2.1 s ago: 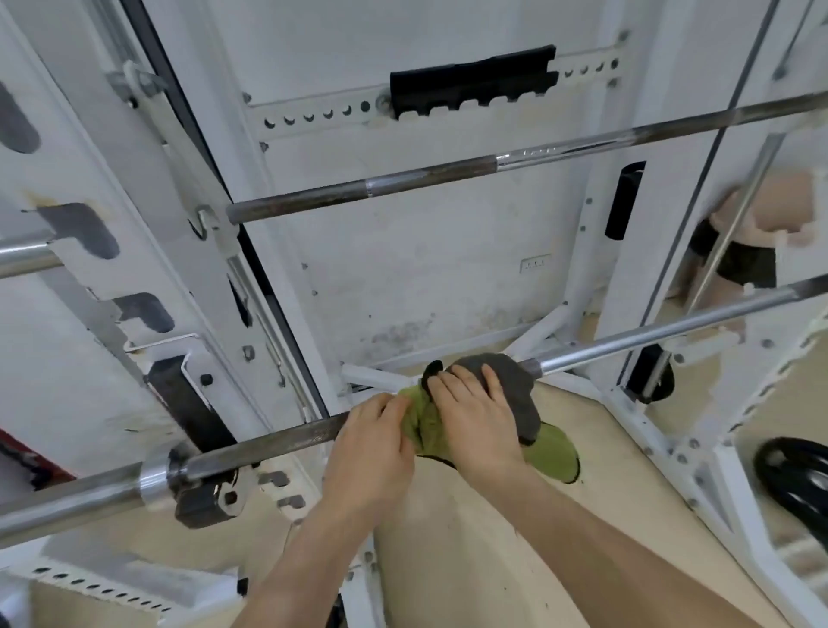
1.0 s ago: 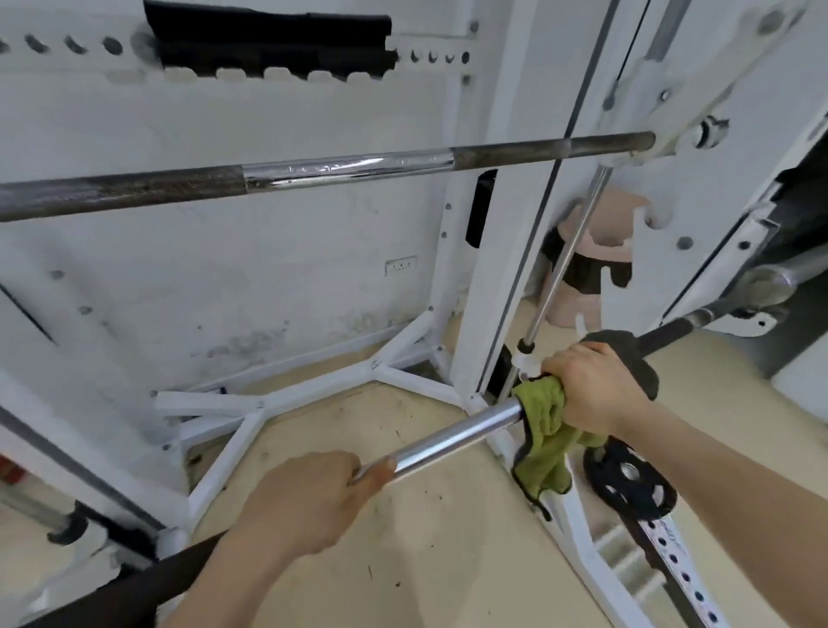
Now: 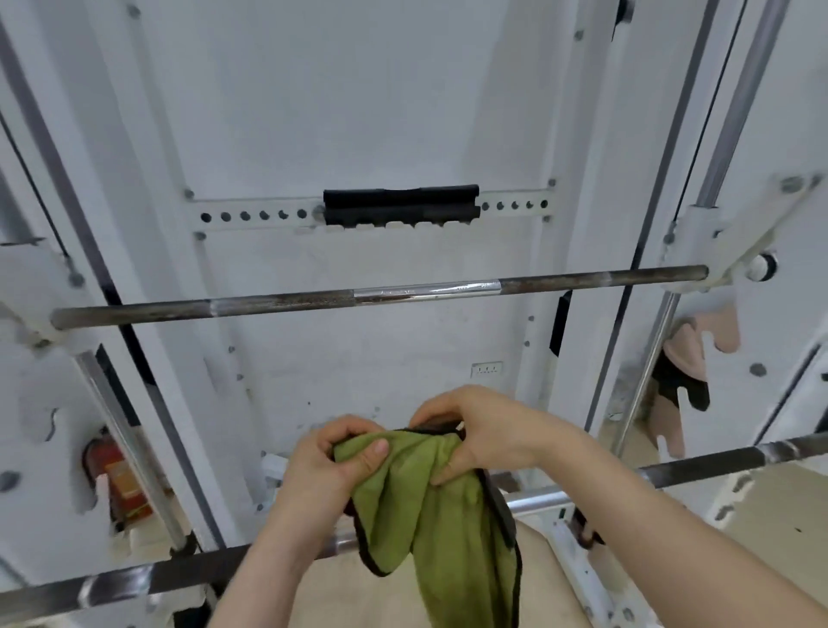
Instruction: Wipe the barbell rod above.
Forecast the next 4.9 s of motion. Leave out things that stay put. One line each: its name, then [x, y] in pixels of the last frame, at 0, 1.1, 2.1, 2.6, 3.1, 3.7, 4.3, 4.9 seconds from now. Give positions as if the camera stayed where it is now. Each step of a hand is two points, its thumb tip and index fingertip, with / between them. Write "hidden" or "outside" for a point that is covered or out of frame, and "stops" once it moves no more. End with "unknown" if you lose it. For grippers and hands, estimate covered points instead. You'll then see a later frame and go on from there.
green and gray cleaning cloth: [440, 511] [489, 368] [473, 361] [476, 367] [475, 344] [457, 361] [442, 381] [468, 381]
left hand: [402, 444]/[388, 443] [459, 311]/[466, 311] [471, 289]/[480, 283] [485, 296]/[484, 279] [471, 260]/[472, 268] [327, 318]/[330, 306] [326, 314]/[331, 306] [342, 315]/[346, 281]
right hand: [430, 481]/[409, 437] [528, 284]/[525, 293] [501, 297]/[509, 293] [500, 296]/[505, 295] [488, 264]/[482, 254] [432, 304]/[448, 292] [396, 308]/[405, 298] [412, 313]/[423, 300]

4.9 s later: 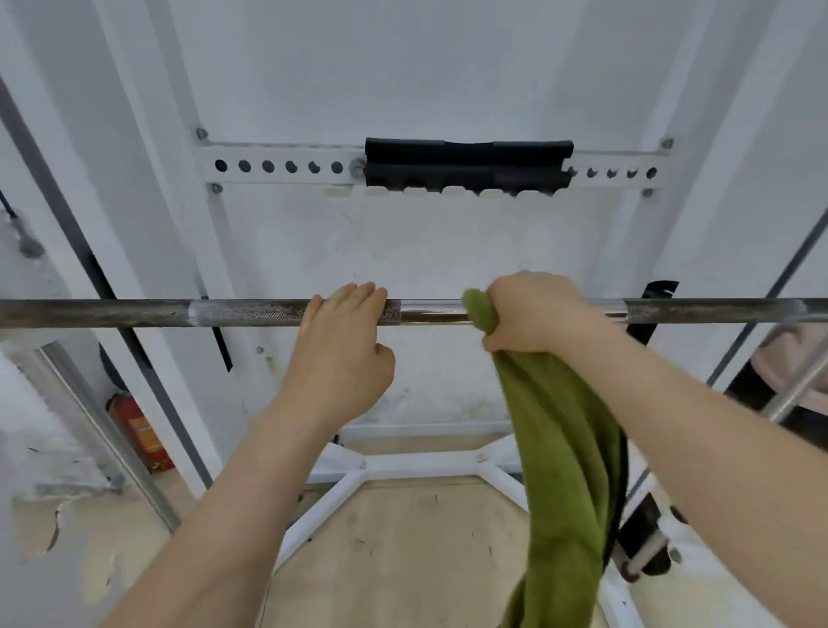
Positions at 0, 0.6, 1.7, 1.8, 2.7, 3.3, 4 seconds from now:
green and gray cleaning cloth: [563, 460] [630, 442] [637, 413] [619, 410] [590, 431] [458, 387] [414, 405]
left hand: [379, 341]/[388, 285] [561, 374]/[545, 300] [582, 339]/[585, 283] [497, 339]/[512, 279] [613, 264]/[583, 301] [552, 285]/[540, 313] [464, 288]/[449, 293]
right hand: [481, 338]/[499, 319] [566, 344]/[593, 318] [595, 345]/[604, 308] [590, 357]/[606, 310] [608, 301]/[614, 312] [605, 309]/[630, 315] [511, 319]/[509, 304]

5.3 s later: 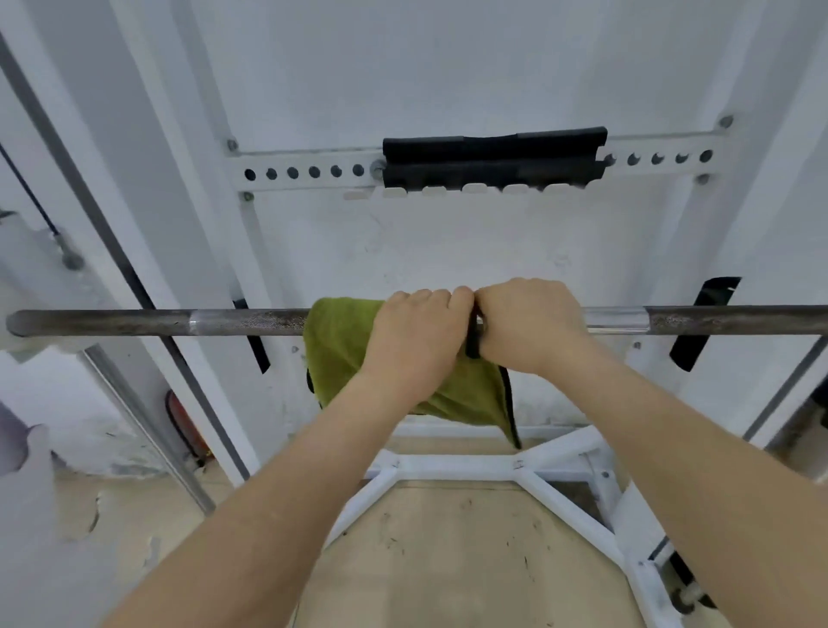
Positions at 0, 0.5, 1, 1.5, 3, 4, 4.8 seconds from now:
green and gray cleaning cloth: [388, 363] [380, 355] [416, 413] [440, 374] [312, 400] [134, 399] [100, 380]
left hand: [429, 342]/[439, 324] [502, 352]/[503, 336] [364, 337]/[380, 282] [303, 354]/[319, 303] [357, 303]/[337, 325] [148, 304]/[154, 328] [132, 338]/[118, 338]
right hand: [481, 323]/[489, 323] [498, 284]/[474, 234] [396, 334]/[406, 307] [413, 329]/[428, 332] [364, 271]/[376, 300] [244, 324]/[251, 323] [245, 320]/[255, 322]

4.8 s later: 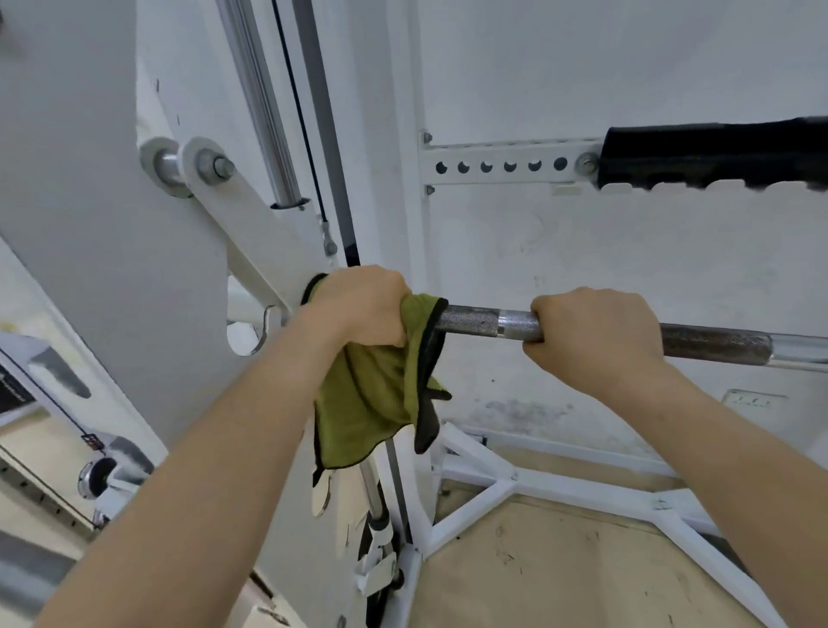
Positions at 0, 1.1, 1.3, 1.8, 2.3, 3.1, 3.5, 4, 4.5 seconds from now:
green and gray cleaning cloth: [375, 369] [429, 403] [412, 392] [608, 366] [759, 445] outside outside outside outside
left hand: [404, 330]/[392, 329] [341, 347]/[348, 274] [346, 340]/[349, 272] [468, 311]/[477, 300] [676, 383]/[694, 315] outside outside outside outside
right hand: [534, 325]/[551, 329] [362, 313]/[374, 315] [349, 316]/[361, 321] [497, 315]/[502, 326] [702, 346]/[726, 353] outside outside outside outside

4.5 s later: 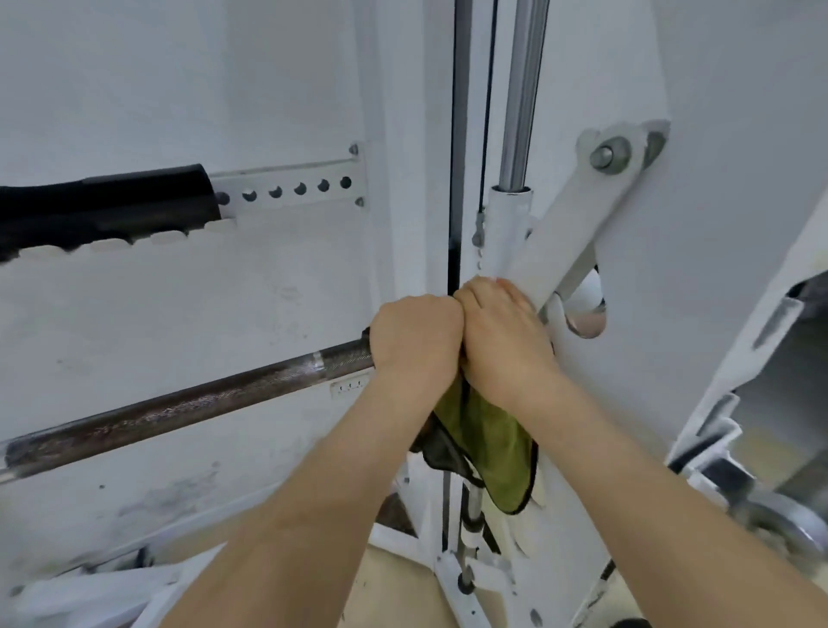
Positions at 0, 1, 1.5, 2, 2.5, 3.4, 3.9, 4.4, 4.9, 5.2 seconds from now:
green and gray cleaning cloth: [479, 421] [408, 316] [406, 355] [126, 494] [265, 506] [407, 351] [420, 399] [445, 383] [463, 321] [447, 450]
left hand: [426, 320]/[433, 331] [303, 365]/[328, 348] [274, 390]/[288, 367] [118, 417]/[156, 393] [363, 534]/[390, 496] [329, 338]/[307, 350] [321, 334]/[311, 348] [319, 357]/[295, 394] [319, 340]/[322, 341] [318, 350]/[320, 335]
right hand: [469, 340]/[457, 310] [440, 287]/[404, 291] [498, 297]/[471, 303] [189, 401]/[162, 438] [349, 473]/[359, 512] [410, 294]/[433, 333] [387, 374]/[382, 327] [444, 349]/[427, 307] [487, 350]/[479, 295] [491, 408]/[499, 393]

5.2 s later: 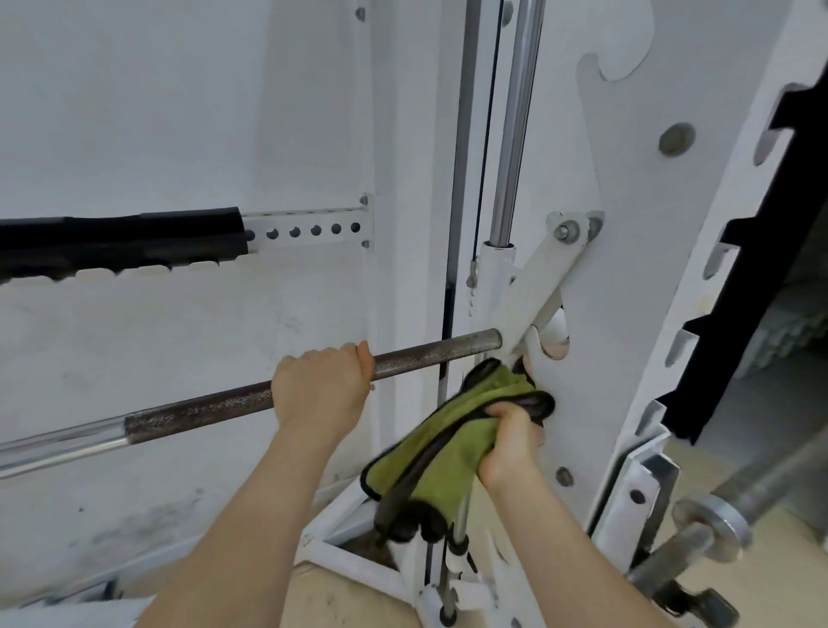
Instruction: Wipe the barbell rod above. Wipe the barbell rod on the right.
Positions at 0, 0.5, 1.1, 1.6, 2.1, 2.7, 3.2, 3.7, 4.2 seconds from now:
green and gray cleaning cloth: [446, 447] [385, 428] [489, 487] outside [628, 342] [651, 342] [636, 339] [626, 343] [634, 322]
left hand: [348, 362]/[349, 350] [379, 380]/[370, 350] [490, 466]/[466, 401] [807, 403]/outside [563, 338]/[594, 310] [477, 365]/[479, 322] [763, 401]/[750, 355] [610, 331]/[586, 283] [614, 326]/[589, 280]
right hand: [482, 414]/[488, 401] [413, 395]/[407, 383] [468, 428]/[451, 417] outside/[815, 335] [610, 337]/[595, 282] [623, 322]/[619, 285] [628, 321]/[624, 284] [616, 334]/[612, 288] [588, 321]/[578, 296]

